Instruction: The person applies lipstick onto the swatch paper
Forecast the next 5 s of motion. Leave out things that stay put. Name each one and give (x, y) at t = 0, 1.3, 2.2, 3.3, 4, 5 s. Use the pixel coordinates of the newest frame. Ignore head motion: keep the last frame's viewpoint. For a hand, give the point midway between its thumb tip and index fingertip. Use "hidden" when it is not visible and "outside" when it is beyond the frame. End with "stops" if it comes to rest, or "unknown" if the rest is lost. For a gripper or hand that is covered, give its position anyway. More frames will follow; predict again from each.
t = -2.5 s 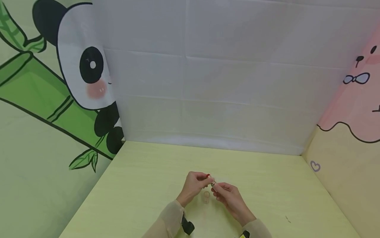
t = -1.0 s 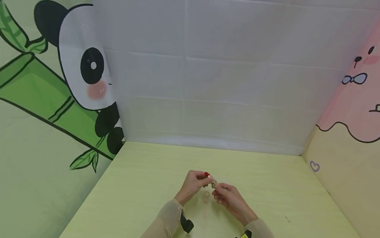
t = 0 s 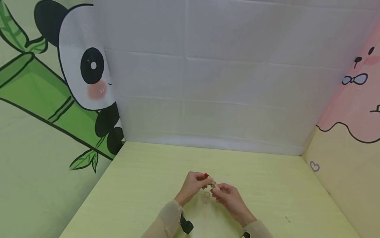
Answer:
rose-gold lipstick tube: (213, 184) (214, 184) (217, 185) (218, 192) (220, 194) (220, 195)
left hand: (207, 180) (207, 179) (204, 187) (203, 196) (204, 195) (209, 191)
right hand: (208, 188) (209, 186) (213, 186) (215, 190) stops

